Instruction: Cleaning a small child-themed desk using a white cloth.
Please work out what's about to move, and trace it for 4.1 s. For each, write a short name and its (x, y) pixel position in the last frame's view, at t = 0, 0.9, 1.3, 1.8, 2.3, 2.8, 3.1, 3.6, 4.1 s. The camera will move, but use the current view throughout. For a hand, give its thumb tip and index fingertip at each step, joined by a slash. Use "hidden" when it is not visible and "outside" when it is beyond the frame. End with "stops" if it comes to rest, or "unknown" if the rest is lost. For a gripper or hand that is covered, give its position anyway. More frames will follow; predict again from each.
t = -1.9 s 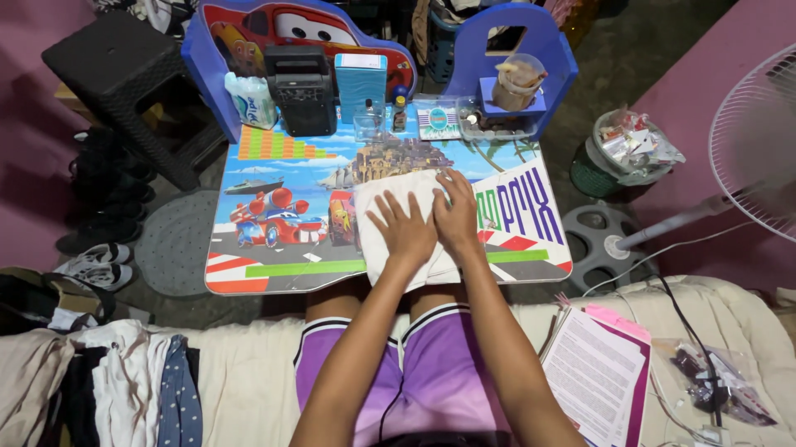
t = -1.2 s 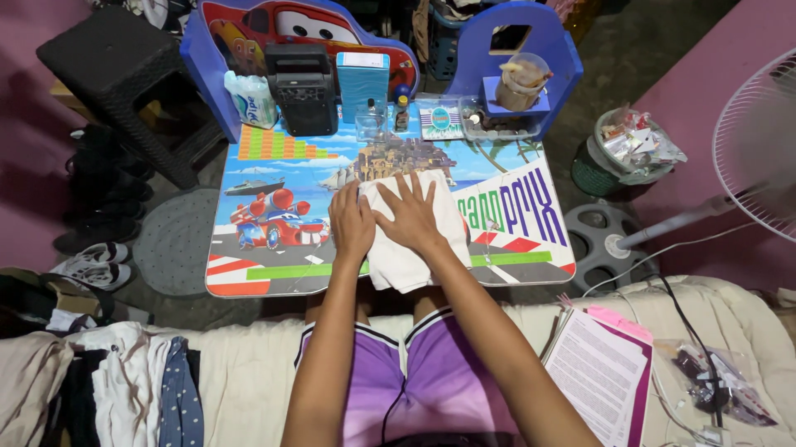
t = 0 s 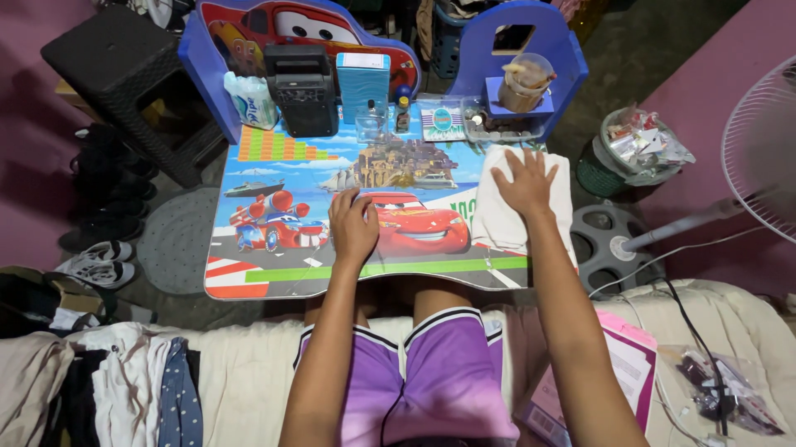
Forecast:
white folded cloth: (524, 202) (529, 256) (510, 270) (434, 255) (407, 239) (410, 240) (408, 239) (368, 219) (307, 206)
left hand: (371, 206)/(369, 200) (369, 207)/(368, 203) (370, 208)/(369, 203) (371, 207)/(370, 203) (369, 208)/(362, 192) (380, 210)/(364, 191) (439, 238)/(421, 205) (397, 208)/(373, 180) (333, 190)/(305, 167)
right hand: (492, 172)/(506, 150) (521, 222)/(544, 204) (492, 241)/(517, 223) (406, 227)/(427, 202) (392, 204)/(396, 186) (429, 193)/(433, 180) stops

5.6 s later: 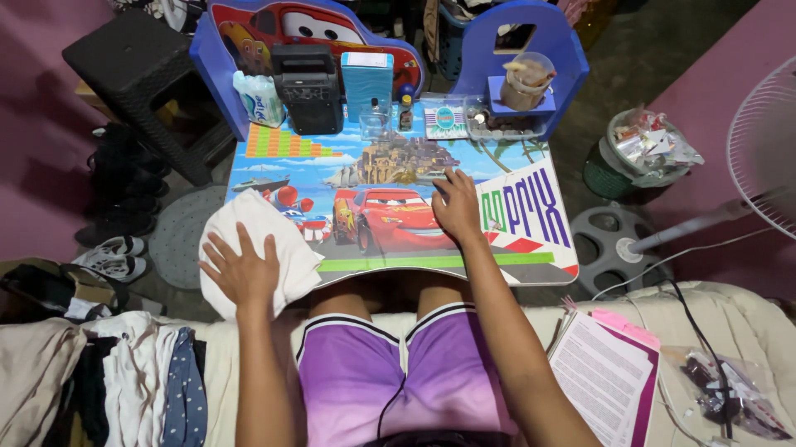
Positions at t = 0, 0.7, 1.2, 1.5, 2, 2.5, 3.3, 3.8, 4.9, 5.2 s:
white folded cloth: (259, 253) (366, 247) (417, 229) (417, 229) (419, 222) (462, 211) (527, 194) (528, 213) (469, 249) (427, 240)
left hand: (272, 239)/(238, 223) (392, 240)/(365, 216) (442, 215)/(428, 194) (384, 192)/(376, 182) (376, 201)/(369, 190) (377, 203)/(370, 192) stops
right hand: (435, 193)/(433, 179) (435, 192)/(435, 180) (451, 179)/(462, 157) (451, 181)/(448, 172) (390, 200)/(405, 173) (432, 186)/(447, 162) (514, 167)/(531, 148) (519, 185)/(539, 167) (454, 224)/(474, 203) (406, 215)/(424, 191)

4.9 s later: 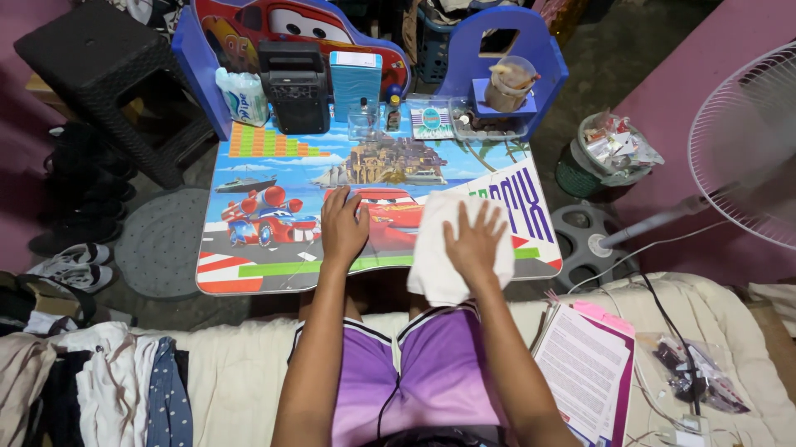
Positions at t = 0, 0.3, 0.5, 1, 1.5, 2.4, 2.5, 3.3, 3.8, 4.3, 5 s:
white folded cloth: (460, 247) (419, 240) (399, 232) (393, 225) (393, 222) (340, 208) (328, 205) (251, 216) (247, 253) (259, 267) (389, 236)
left hand: (365, 207)/(359, 197) (365, 207)/(359, 197) (366, 204)/(356, 193) (369, 207)/(360, 192) (407, 209)/(388, 185) (363, 195)/(340, 172) (351, 191)/(326, 168) (258, 197)/(226, 183) (252, 232)/(217, 219) (276, 249)/(240, 237) (414, 228)/(388, 204)
right hand: (445, 223)/(463, 201) (398, 215)/(415, 191) (374, 209)/(387, 183) (403, 189)/(404, 173) (416, 186)/(412, 179) (412, 193)/(410, 182) (412, 193)/(409, 183) (416, 192)/(413, 184) (416, 191)/(413, 184) (416, 191)/(413, 185) (423, 186)/(421, 174)

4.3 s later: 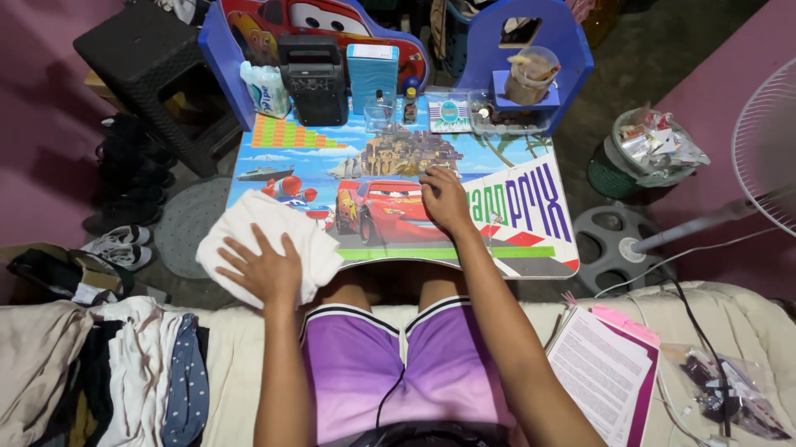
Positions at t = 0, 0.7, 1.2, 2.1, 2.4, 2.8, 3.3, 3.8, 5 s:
white folded cloth: (269, 252) (396, 229) (424, 219) (434, 214) (446, 199) (488, 194) (532, 191) (536, 205) (455, 248)
left hand: (285, 236)/(252, 223) (420, 222)/(396, 196) (451, 213)/(436, 185) (380, 197)/(373, 179) (383, 198)/(375, 179) (384, 200)/(376, 180) stops
right hand: (424, 185)/(422, 179) (431, 180)/(430, 168) (452, 171)/(447, 165) (386, 202)/(401, 174) (400, 187)/(416, 161) (446, 176)/(467, 154) (495, 169)/(515, 147) (513, 178)/(535, 161) (419, 228)/(443, 205)

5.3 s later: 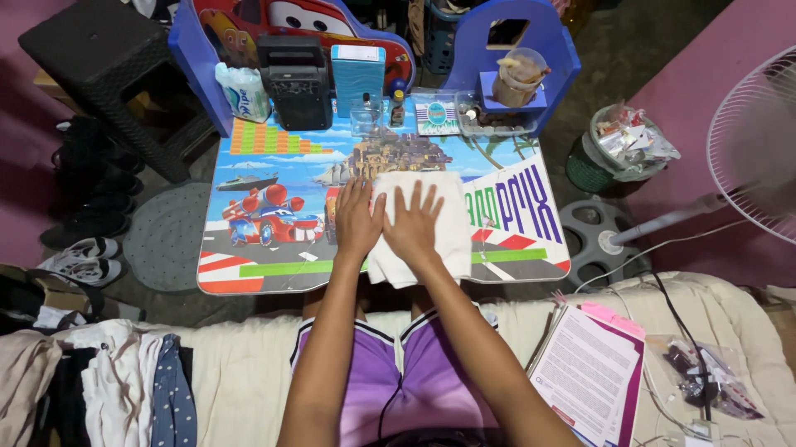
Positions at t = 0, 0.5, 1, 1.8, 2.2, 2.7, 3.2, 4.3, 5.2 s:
white folded cloth: (418, 227) (414, 222) (417, 220) (404, 217) (369, 212) (329, 202) (279, 196) (248, 230) (263, 264)
left hand: (383, 195)/(369, 179) (383, 197)/(371, 180) (407, 192)/(377, 174) (434, 207)/(409, 179) (399, 199)/(374, 172) (356, 187)/(328, 163) (307, 176)/(274, 156) (255, 202)/(215, 191) (286, 240)/(245, 229)
right hand: (383, 212)/(399, 186) (433, 176)/(431, 168) (442, 178)/(438, 172) (440, 175)/(444, 156) (435, 181)/(436, 163) (429, 190)/(426, 178) (429, 190)/(427, 179) stops

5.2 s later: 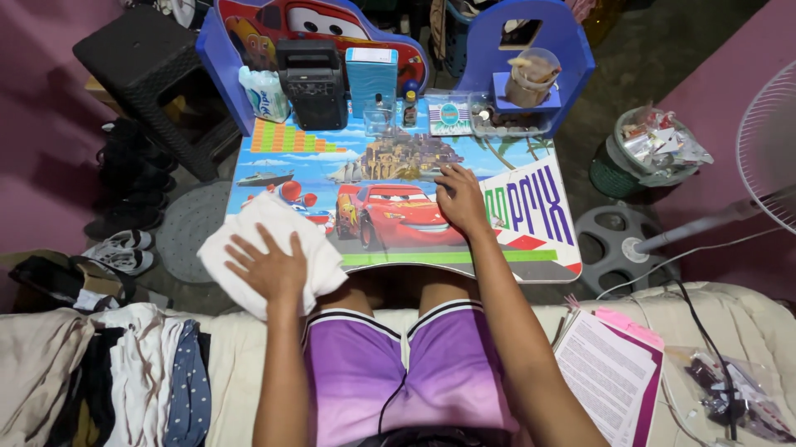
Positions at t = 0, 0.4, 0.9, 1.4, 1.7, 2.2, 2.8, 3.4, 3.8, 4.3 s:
white folded cloth: (271, 257) (347, 239) (414, 220) (422, 217) (417, 219) (418, 219) (465, 217) (517, 191) (534, 191) (531, 208)
left hand: (294, 235)/(255, 223) (375, 221)/(342, 201) (443, 211)/(420, 182) (398, 186)/(390, 174) (379, 193)/(372, 182) (371, 193)/(371, 184) stops
right hand: (439, 186)/(436, 179) (440, 186)/(438, 179) (443, 181)/(443, 171) (447, 180)/(446, 167) (443, 183)/(441, 170) (378, 194)/(388, 169) (429, 191)/(436, 167) (494, 156)/(514, 144) (511, 160)/(526, 145) (519, 170)/(535, 158)

